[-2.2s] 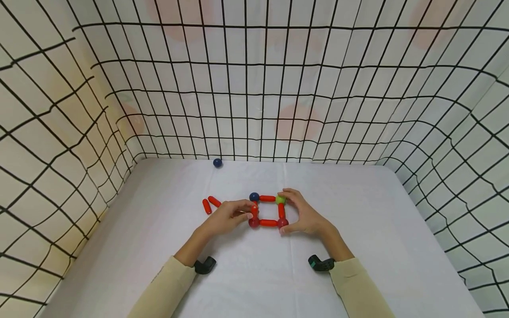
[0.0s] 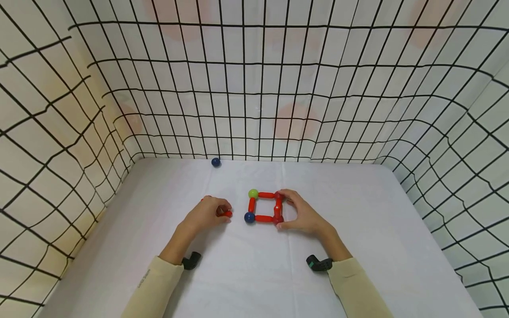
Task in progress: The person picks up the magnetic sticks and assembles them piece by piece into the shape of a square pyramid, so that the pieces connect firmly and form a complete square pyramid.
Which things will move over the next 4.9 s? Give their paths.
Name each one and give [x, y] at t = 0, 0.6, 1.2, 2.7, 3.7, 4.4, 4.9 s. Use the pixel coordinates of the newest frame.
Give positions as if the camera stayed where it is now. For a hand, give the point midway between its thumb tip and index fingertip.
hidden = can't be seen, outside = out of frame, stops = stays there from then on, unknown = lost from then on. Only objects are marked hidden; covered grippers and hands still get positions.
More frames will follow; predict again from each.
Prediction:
red magnetic stick: [278, 211] [279, 212] [279, 212] [279, 192] stops
red magnetic stick: [226, 212] [249, 209] [252, 211] [276, 214] stops
red magnetic stick: [205, 206] [205, 206] [205, 206] [205, 206] [203, 208] [215, 202] [242, 200]
left hand: [235, 215] [253, 207] [256, 208] [253, 217] [207, 208] [220, 205] [246, 201]

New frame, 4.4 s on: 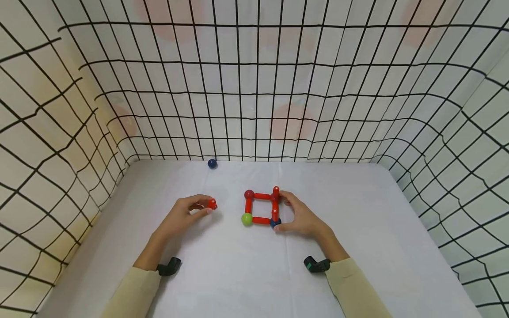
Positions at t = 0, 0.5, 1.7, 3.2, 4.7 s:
red magnetic stick: [276, 192] [275, 191] [273, 187] [252, 186] [252, 186]
red magnetic stick: [274, 214] [275, 213] [279, 209] [277, 188] [277, 188]
red magnetic stick: [212, 204] [239, 201] [252, 210] [275, 208] [275, 208]
red magnetic stick: [208, 202] [208, 202] [208, 202] hidden [236, 202]
left hand: [217, 207] [243, 202] [247, 204] [240, 206] [241, 201]

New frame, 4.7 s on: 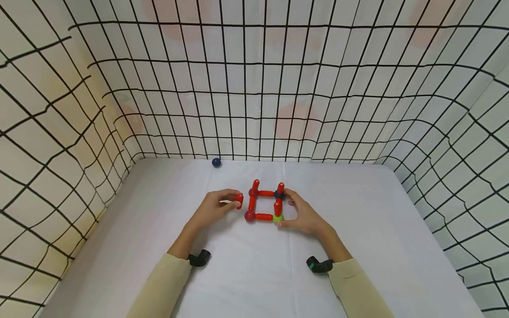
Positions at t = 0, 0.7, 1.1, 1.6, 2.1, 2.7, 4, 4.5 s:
red magnetic stick: [239, 201] [253, 208] [253, 207] [255, 206] stops
left hand: [244, 200] [258, 204] [255, 206] [259, 205] [260, 204] [262, 206] [262, 199] [263, 204]

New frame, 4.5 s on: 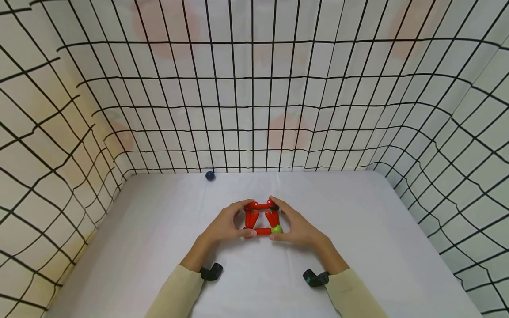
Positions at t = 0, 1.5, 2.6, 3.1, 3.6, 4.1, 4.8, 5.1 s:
dark blue magnetic ball: [210, 176] [210, 176] [214, 185] [232, 190] [255, 199] [260, 206] stops
left hand: [258, 215] [226, 186] [223, 185] [239, 190] [261, 200] [267, 206] [264, 210] [264, 210]

